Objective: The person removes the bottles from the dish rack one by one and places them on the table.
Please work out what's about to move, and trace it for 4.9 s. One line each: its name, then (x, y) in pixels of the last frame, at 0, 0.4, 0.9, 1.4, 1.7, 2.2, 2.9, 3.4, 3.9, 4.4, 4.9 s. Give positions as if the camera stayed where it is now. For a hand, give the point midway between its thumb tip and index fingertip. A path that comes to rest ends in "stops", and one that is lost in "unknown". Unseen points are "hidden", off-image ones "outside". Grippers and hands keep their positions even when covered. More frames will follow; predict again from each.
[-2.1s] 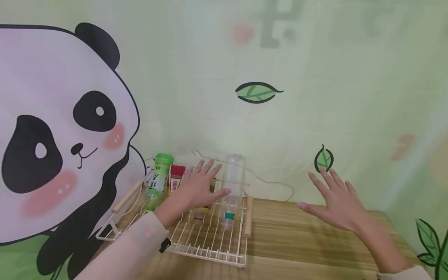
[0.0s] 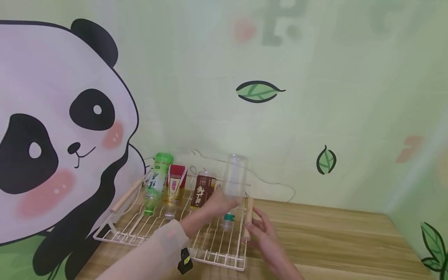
clear plastic water bottle: (232, 188) (234, 188) (236, 188) (251, 176) (259, 172) (267, 197) (264, 213) (268, 215) (270, 212) (292, 210) (336, 191)
left hand: (231, 189) (233, 190) (232, 188) (239, 179) (244, 178) (254, 191) (259, 205) (262, 207) (266, 205) (260, 200) (224, 167)
right hand: (246, 208) (246, 208) (246, 209) (271, 198) (298, 179) (279, 190) (268, 206) (270, 207) (269, 206) (286, 206) (329, 191)

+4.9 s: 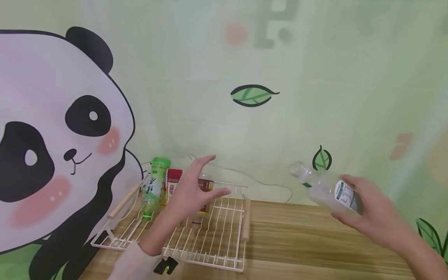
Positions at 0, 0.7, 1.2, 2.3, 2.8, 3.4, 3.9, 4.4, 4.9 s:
clear plastic water bottle: (330, 191) (399, 189) (408, 208) (398, 219) stops
brown-label tea bottle: (204, 195) (204, 195) (201, 198) (201, 197) (201, 197) (200, 197) (200, 193) (205, 183) (227, 183)
left hand: (220, 169) (203, 180) (202, 185) (198, 193) (200, 197) (201, 197) (200, 195) (204, 184) (221, 184)
right hand: (325, 191) (381, 183) (384, 202) (387, 218) (386, 221) (386, 223) unknown

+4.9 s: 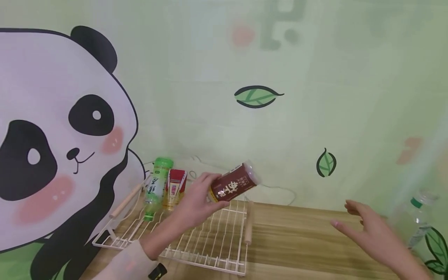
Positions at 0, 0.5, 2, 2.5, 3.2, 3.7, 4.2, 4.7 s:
brown-label tea bottle: (230, 186) (257, 195) (264, 215) (266, 217) (295, 210) (337, 203) (370, 207) (372, 218)
left hand: (223, 186) (245, 193) (259, 208) (260, 208) (233, 185) (193, 168) (177, 177) (175, 183)
right hand: (327, 205) (285, 192) (263, 209) (262, 209) (288, 204) (322, 196) (352, 197) (358, 208)

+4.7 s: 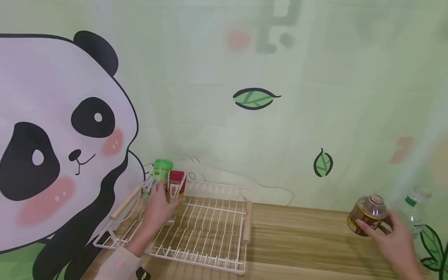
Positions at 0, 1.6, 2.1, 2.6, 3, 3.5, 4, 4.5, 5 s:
brown-label tea bottle: (367, 215) (364, 227) stops
red and gold label bottle: (176, 193) (176, 194) (177, 193) (177, 193) (177, 194) (185, 188) (208, 182) (235, 193) (257, 209)
left hand: (175, 184) (176, 190) (177, 190) (179, 191) (179, 191) (185, 186) (207, 184) (230, 192) (249, 204)
right hand: (355, 206) (357, 222) (360, 227) (356, 239) (351, 239) (335, 215) (318, 200) (288, 197) (267, 204)

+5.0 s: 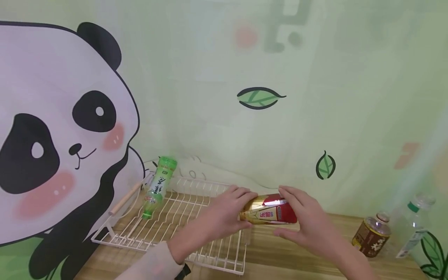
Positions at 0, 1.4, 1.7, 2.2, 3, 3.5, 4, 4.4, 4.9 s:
red and gold label bottle: (262, 210) (263, 218) (264, 218) (286, 212) (335, 205) (340, 211) (339, 220) (340, 226) (340, 229)
left hand: (250, 205) (256, 210) (257, 210) (243, 202) (184, 169) (165, 172) (161, 179) (159, 185) (158, 187)
right hand: (269, 205) (261, 211) (263, 212) (281, 208) (322, 198) (328, 203) (328, 212) (329, 215) (332, 218)

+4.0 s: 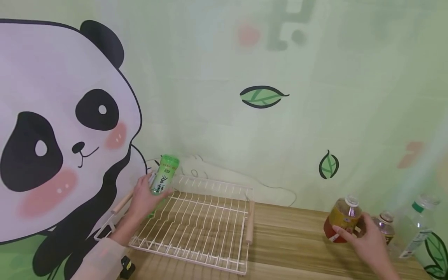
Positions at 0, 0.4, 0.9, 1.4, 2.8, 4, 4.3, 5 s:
red and gold label bottle: (343, 220) (344, 225) (344, 229) (343, 230) (346, 228) stops
green tea bottle: (162, 183) (162, 182) (162, 183) (164, 183) (192, 171) (263, 210) (267, 215) (272, 220)
left hand: (163, 178) (161, 184) (160, 185) (162, 187) (183, 175) (244, 206) (250, 208) (254, 213)
right hand: (331, 212) (332, 215) (335, 218) (335, 220) (318, 241) (268, 199) (261, 206) (256, 212)

